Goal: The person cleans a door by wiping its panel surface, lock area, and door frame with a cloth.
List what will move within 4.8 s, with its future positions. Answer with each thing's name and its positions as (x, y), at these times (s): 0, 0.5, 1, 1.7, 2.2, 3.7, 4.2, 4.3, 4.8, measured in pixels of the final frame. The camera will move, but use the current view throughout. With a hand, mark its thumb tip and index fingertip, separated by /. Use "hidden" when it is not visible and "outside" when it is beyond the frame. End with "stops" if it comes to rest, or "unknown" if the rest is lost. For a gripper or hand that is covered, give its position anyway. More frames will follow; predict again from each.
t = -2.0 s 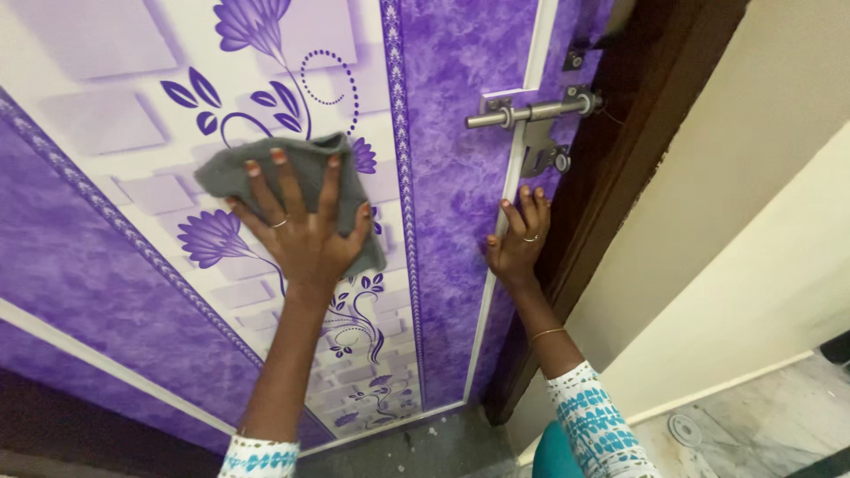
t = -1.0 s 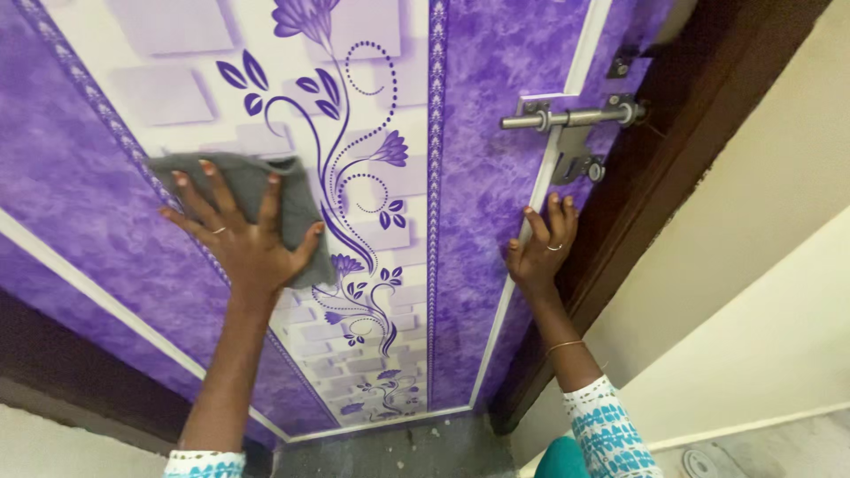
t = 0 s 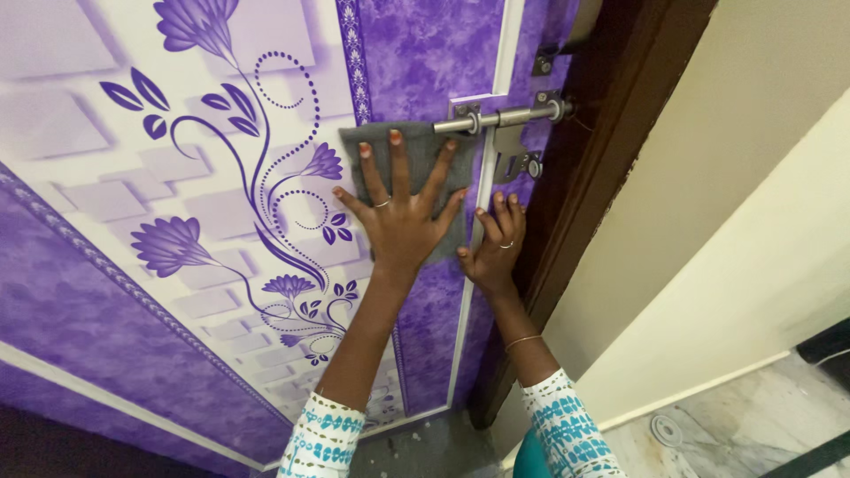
grey cleaning cloth: (409, 183) (141, 243) (37, 268) (392, 188) (426, 176) (276, 226) (424, 172) (424, 174) (278, 214)
left hand: (462, 188)/(448, 147) (216, 237)/(150, 195) (113, 260)/(25, 230) (447, 190)/(426, 147) (482, 181)/(473, 142) (337, 232)/(308, 191) (472, 179)/(472, 140) (472, 179)/(474, 140) (342, 220)/(310, 175)

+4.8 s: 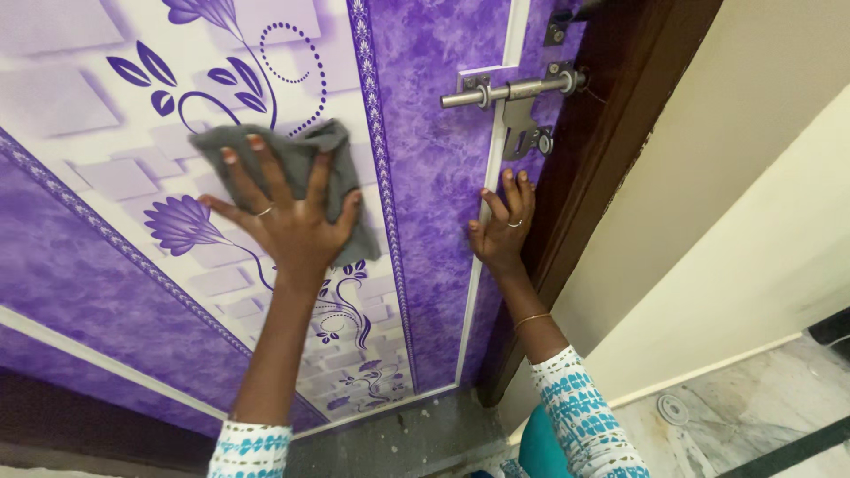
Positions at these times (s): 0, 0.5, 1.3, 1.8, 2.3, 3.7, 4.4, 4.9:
grey cleaning cloth: (292, 186) (137, 248) (391, 252) (165, 169) (68, 248) (107, 250) (312, 263) (444, 177)
left hand: (357, 193)/(324, 146) (159, 234)/(80, 219) (421, 273)/(446, 243) (232, 203)/(232, 134) (109, 236)/(27, 223) (164, 248)/(98, 209) (350, 259)/(327, 230) (484, 193)/(493, 148)
right hand: (469, 217)/(486, 189) (473, 214)/(490, 186) (478, 213)/(494, 187) (479, 213)/(495, 188) (478, 213)/(494, 187) (478, 209)/(491, 192) (477, 212)/(491, 191) (490, 219)/(508, 202)

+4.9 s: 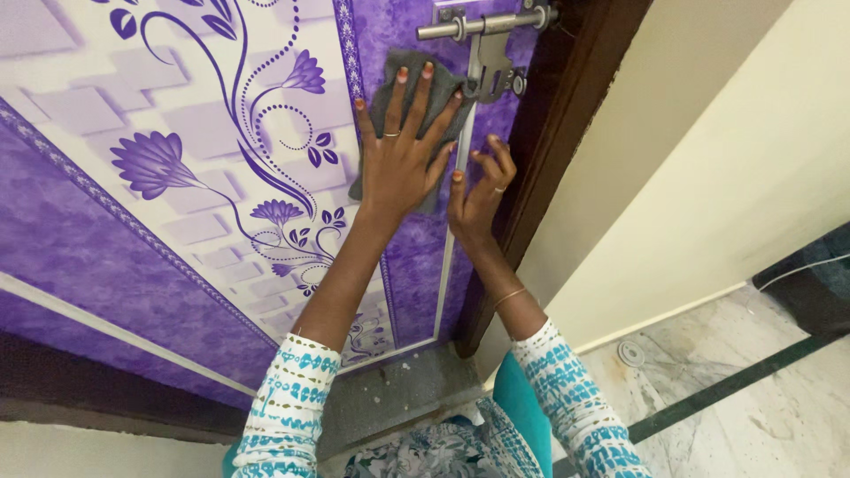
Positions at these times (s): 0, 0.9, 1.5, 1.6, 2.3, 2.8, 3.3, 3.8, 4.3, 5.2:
grey cleaning cloth: (409, 126) (411, 109) (406, 175) (403, 207) (415, 119) (376, 113) (371, 180) (411, 164) (306, 199) (331, 169)
left hand: (450, 143)/(457, 94) (241, 43)/outside (282, 41)/outside (279, 38)/outside (280, 37)/outside (268, 47)/outside (267, 48)/outside (276, 51)/outside (277, 47)/outside (250, 32)/outside
right hand: (459, 170)/(476, 152) (395, 98)/(438, 52) (389, 173)/(427, 138) (386, 207)/(424, 175) (392, 96)/(445, 48) (329, 118)/(366, 62) (345, 208)/(336, 167) (388, 152)/(438, 121) (275, 219)/(276, 176) (303, 202)/(298, 160)

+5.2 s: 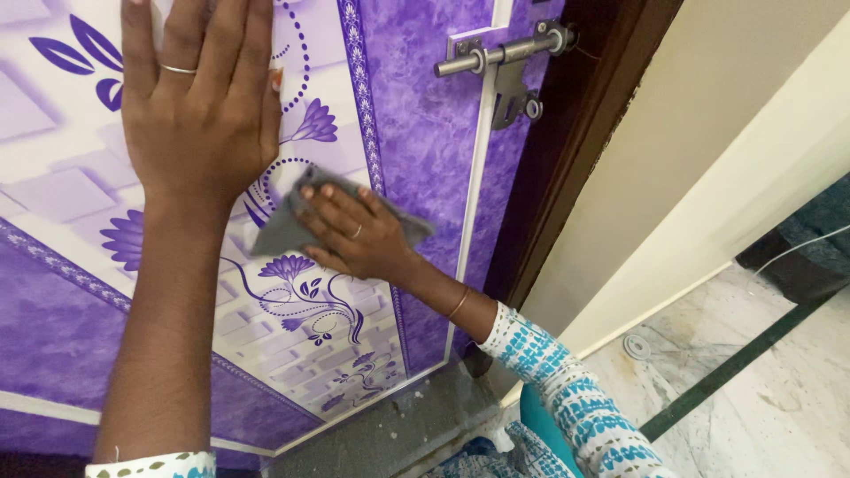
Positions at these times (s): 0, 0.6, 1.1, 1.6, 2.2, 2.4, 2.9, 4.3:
grey cleaning cloth: (332, 215) (438, 154) (363, 241) (445, 148) (369, 246) (439, 177) (338, 227) (438, 238)
left hand: (254, 88)/(248, 17) (258, 84)/(256, 12) (262, 85)/(258, 13) (247, 90)/(241, 21) (252, 95)/(250, 26) (250, 92)/(244, 26) (248, 99)/(245, 44) (253, 87)/(255, 70)
right hand: (305, 252)/(297, 210) (406, 160)/(444, 109) (336, 266)/(321, 236) (396, 165)/(428, 110) (346, 274)/(340, 242) (405, 184)/(439, 138) (306, 267)/(292, 234) (412, 242)/(451, 210)

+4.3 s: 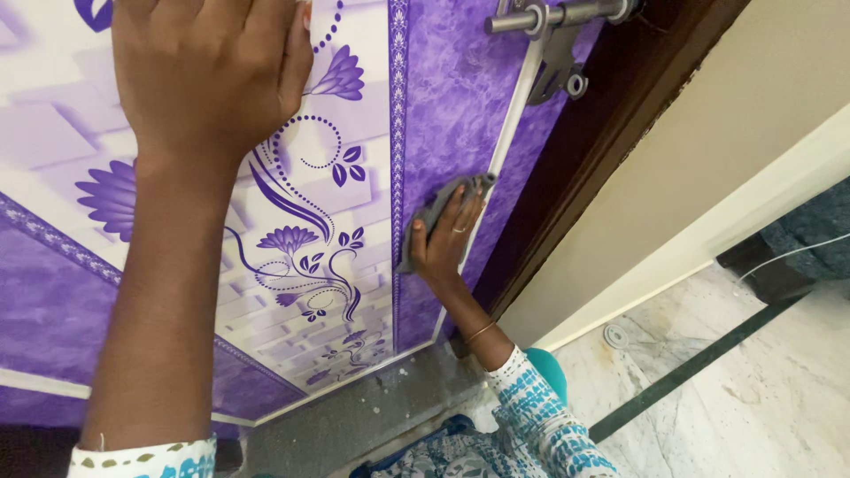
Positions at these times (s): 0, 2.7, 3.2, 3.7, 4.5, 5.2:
grey cleaning cloth: (444, 219) (326, 290) (475, 172) (341, 299) (341, 185) (443, 137)
right hand: (416, 220)/(459, 190) (295, 320)/(292, 295) (443, 167)/(490, 132) (324, 319)/(313, 294) (312, 219)/(320, 169) (390, 154)/(429, 93)

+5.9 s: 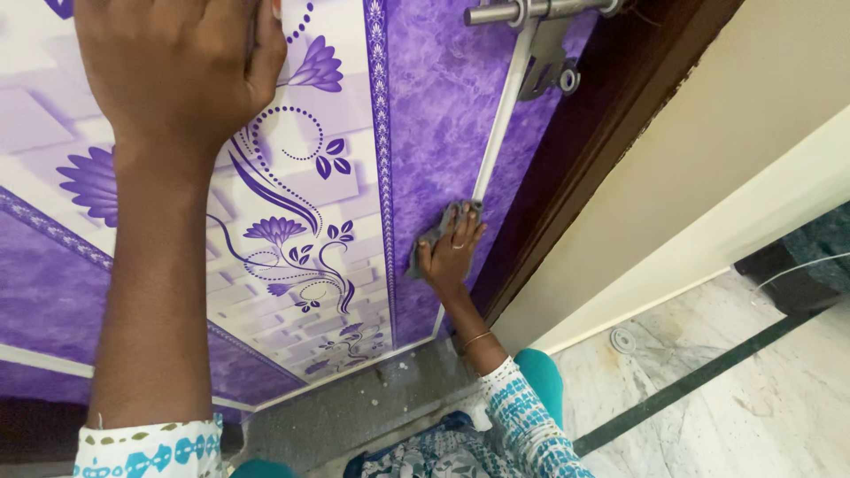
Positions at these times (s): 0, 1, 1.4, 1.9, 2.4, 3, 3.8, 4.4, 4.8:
grey cleaning cloth: (442, 236) (453, 221) (461, 174) (452, 203) (462, 143) (444, 232) (443, 229) (605, 125) (538, 53)
left hand: (224, 30)/(216, 31) (359, 15)/(352, 9) (385, 27)/(379, 22) (380, 29)/(374, 22) (388, 32)/(371, 27) (369, 32)/(333, 44) (375, 28)/(342, 40) (358, 37)/(323, 44) (349, 39)/(314, 50)
right hand: (423, 235)/(455, 204) (433, 225)/(459, 201) (440, 175)/(471, 142) (434, 204)/(459, 175) (436, 150)/(480, 112) (427, 231)/(452, 205) (425, 227)/(450, 201) (547, 138)/(654, 120) (532, 20)/outside

